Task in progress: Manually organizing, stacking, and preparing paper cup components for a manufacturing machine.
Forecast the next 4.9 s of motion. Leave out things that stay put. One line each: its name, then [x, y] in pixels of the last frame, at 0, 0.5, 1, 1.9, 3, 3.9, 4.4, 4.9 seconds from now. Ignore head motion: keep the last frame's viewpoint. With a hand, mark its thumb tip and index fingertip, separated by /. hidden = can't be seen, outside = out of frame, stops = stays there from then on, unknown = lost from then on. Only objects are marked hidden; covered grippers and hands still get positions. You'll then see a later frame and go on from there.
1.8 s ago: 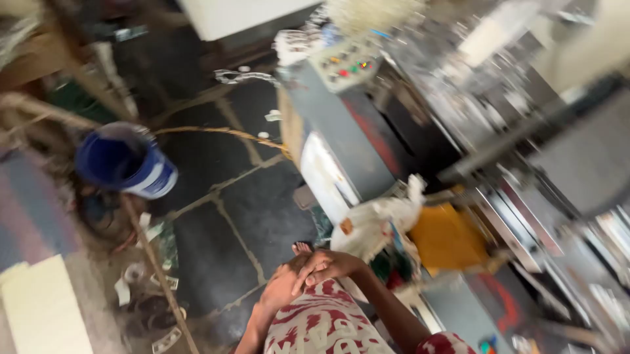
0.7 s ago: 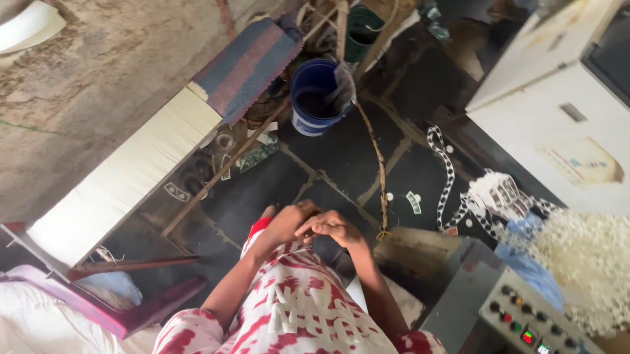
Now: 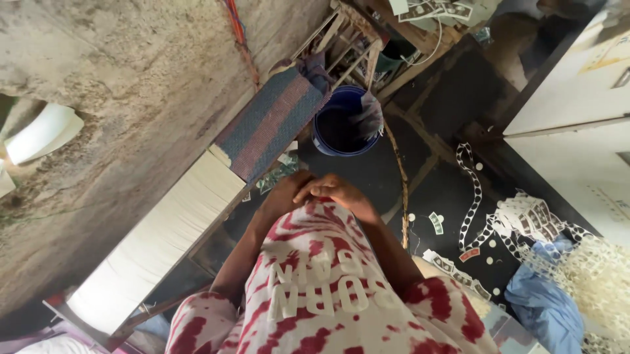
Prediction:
stack of white paper cup blanks: hidden hidden hidden [302, 89] [344, 60] [350, 177] [400, 298] outside
left hand: [315, 197]/[315, 177] [280, 183]/[268, 180] [291, 166]/[285, 164] [274, 88]/[271, 85] [305, 80]/[296, 74] [342, 171]/[343, 158] [379, 287]/[395, 269] outside
right hand: [314, 190]/[300, 197] [322, 86]/[323, 89] unknown

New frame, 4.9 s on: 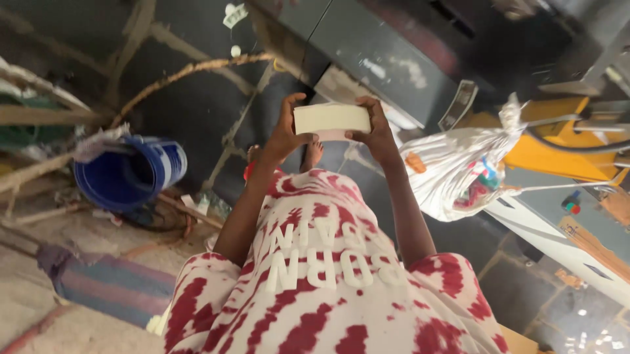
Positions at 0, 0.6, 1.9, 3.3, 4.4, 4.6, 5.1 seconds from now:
stack of white paper cup blanks: [332, 121] [382, 39] [372, 21] [353, 61] [436, 72] [427, 75] [375, 23]
left hand: [317, 137]/[306, 100] [353, 39]/[370, 15] [353, 24]/[367, 11] [335, 68]/[353, 46] [428, 56]/[431, 38] [403, 34]/[412, 17] [355, 27]/[370, 11]
right hand: [345, 133]/[358, 100] [386, 61]/[406, 38] [376, 44]/[376, 23] [358, 78]/[369, 55] [447, 72]/[456, 75] [440, 83]/[452, 90] [432, 58]/[440, 57]

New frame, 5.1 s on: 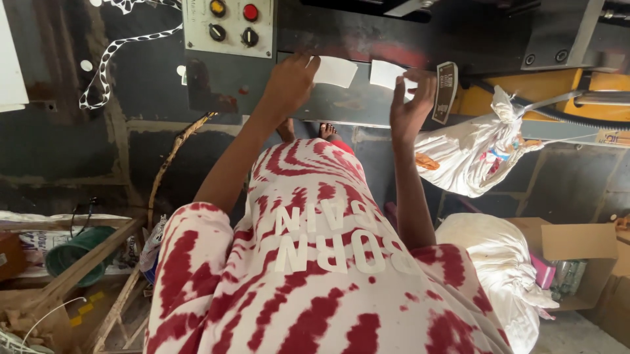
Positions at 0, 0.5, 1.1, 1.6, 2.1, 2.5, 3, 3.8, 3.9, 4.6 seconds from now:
stack of white paper cup blanks: [325, 70] [310, 108] [317, 115] [387, 97] [325, 70] [328, 83] [318, 108] [372, 88] [394, 88] [322, 67]
left hand: [308, 83]/[315, 61] [301, 121]/[302, 98] [304, 124]/[307, 113] [381, 89]/[377, 79] [315, 84]/[320, 61] [312, 97]/[317, 84] [305, 122]/[306, 98] [360, 96]/[359, 79] [380, 88]/[376, 75] [301, 76]/[307, 59]
right hand: [397, 81]/[404, 76] [321, 124]/[317, 101] [328, 124]/[327, 112] [405, 96]/[411, 97] [413, 76]/[439, 72] [397, 90]/[406, 84] [328, 122]/[328, 96] [386, 88]/[399, 81] [404, 88]/[417, 81] [409, 75]/[431, 64]

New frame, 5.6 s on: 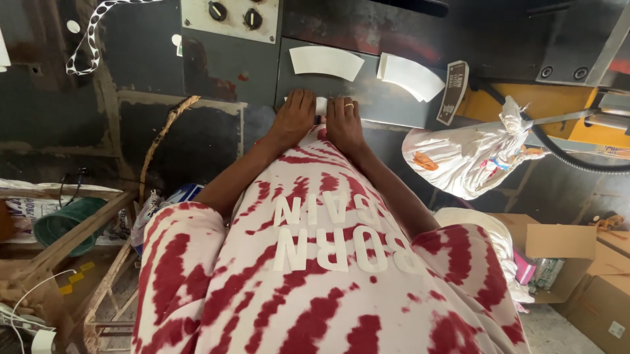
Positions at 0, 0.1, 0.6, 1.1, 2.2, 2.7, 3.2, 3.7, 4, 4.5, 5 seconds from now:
stack of white paper cup blanks: [321, 105] [323, 109] [392, 91] [333, 57] [325, 100] [325, 106] [387, 91] [422, 71] [337, 58] [335, 66] [325, 101]
left hand: [307, 111]/[310, 94] [308, 113]/[311, 102] [379, 85]/[375, 67] [338, 67]/[340, 42] [312, 111]/[315, 91] [312, 113]/[315, 100] [373, 91]/[365, 67] [404, 61]/[417, 36] [334, 68]/[334, 44] [320, 83]/[322, 59] [314, 118]/[314, 89]
right hand: [331, 116]/[332, 98] [335, 120]/[333, 108] [406, 95]/[420, 90] [430, 74]/[468, 74] [336, 113]/[339, 89] [335, 117]/[338, 99] [400, 90]/[413, 89] [433, 72]/[451, 68] [383, 74]/[388, 62] [346, 86]/[340, 65] [341, 117]/[339, 88]

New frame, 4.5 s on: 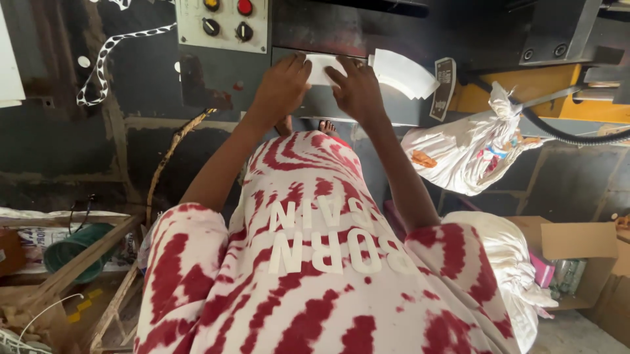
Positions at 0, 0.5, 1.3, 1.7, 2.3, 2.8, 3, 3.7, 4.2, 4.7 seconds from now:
stack of white paper cup blanks: [321, 69] [315, 104] [315, 106] [314, 112] [391, 77] [397, 66] [316, 64] [314, 99] [312, 105] [334, 98]
left hand: [307, 86]/[308, 63] [306, 121]/[303, 93] [300, 120]/[304, 97] [303, 120]/[304, 104] [378, 67]/[375, 53] [364, 62]/[364, 39] [305, 80]/[305, 55] [299, 110]/[303, 87] [300, 113]/[299, 92] [313, 110]/[315, 96]
right hand: [333, 87]/[325, 68] [332, 119]/[327, 90] [325, 121]/[328, 93] [328, 117]/[327, 100] [412, 80]/[422, 76] [411, 71]/[434, 64] [342, 77]/[340, 59] [324, 115]/[323, 90] [323, 115]/[325, 93] [340, 109]/[343, 89]

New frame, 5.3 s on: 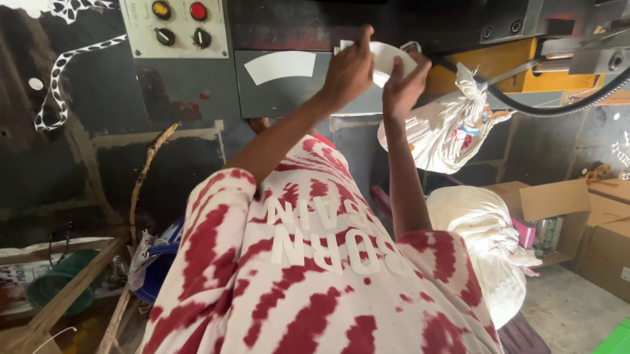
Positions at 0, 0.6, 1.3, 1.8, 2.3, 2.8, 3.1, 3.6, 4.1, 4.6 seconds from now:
stack of white paper cup blanks: [385, 61] [276, 100] [283, 113] [313, 101] [383, 60] [373, 62] [352, 99] [339, 86] [339, 87] [331, 85]
left hand: [370, 57]/[368, 29] [267, 121]/[270, 99] [264, 125]/[273, 104] [292, 112]/[297, 97] [368, 53]/[364, 47] [356, 60]/[345, 37] [338, 96]/[331, 70] [317, 106]/[316, 69] [315, 98]/[307, 66] [305, 99]/[302, 71]
right hand: [397, 60]/[409, 56] [283, 114]/[281, 94] [293, 126]/[294, 100] [317, 110]/[322, 94] [399, 63]/[416, 55] [388, 72]/[403, 59] [362, 120]/[375, 109] [353, 106]/[366, 73] [350, 103]/[371, 67] [351, 101]/[360, 74]

